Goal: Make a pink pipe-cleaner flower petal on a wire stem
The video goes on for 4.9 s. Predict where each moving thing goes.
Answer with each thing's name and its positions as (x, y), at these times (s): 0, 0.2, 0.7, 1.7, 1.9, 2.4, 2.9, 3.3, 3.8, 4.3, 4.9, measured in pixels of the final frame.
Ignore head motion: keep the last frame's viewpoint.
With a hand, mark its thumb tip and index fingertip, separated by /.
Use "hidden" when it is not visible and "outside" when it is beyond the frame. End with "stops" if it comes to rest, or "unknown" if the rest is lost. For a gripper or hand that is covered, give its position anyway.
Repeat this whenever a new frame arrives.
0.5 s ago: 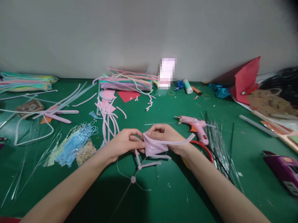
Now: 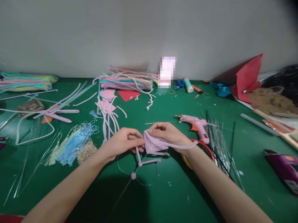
pink pipe-cleaner petal on wire stem: (152, 146) (151, 144) (150, 143) (150, 147) (150, 147) (149, 147) (149, 148) (149, 147) (148, 145) (149, 141) (144, 134)
left hand: (148, 142)/(145, 143) (147, 140)/(145, 140) (144, 135)/(141, 138) (144, 137)/(143, 142) (144, 137)/(143, 142) (143, 138)/(142, 142) (143, 137)/(142, 142) (143, 136)/(141, 142) (141, 135)/(139, 141) (146, 137)/(142, 140) (140, 129)/(137, 132)
right hand: (147, 132)/(150, 134) (146, 133)/(148, 134) (145, 136)/(147, 139) (144, 142)/(148, 142) (143, 140)/(147, 141) (142, 141)/(148, 141) (143, 140)/(148, 141) (143, 137)/(147, 140) (143, 134)/(142, 132) (146, 128)/(143, 130) (150, 124)/(147, 125)

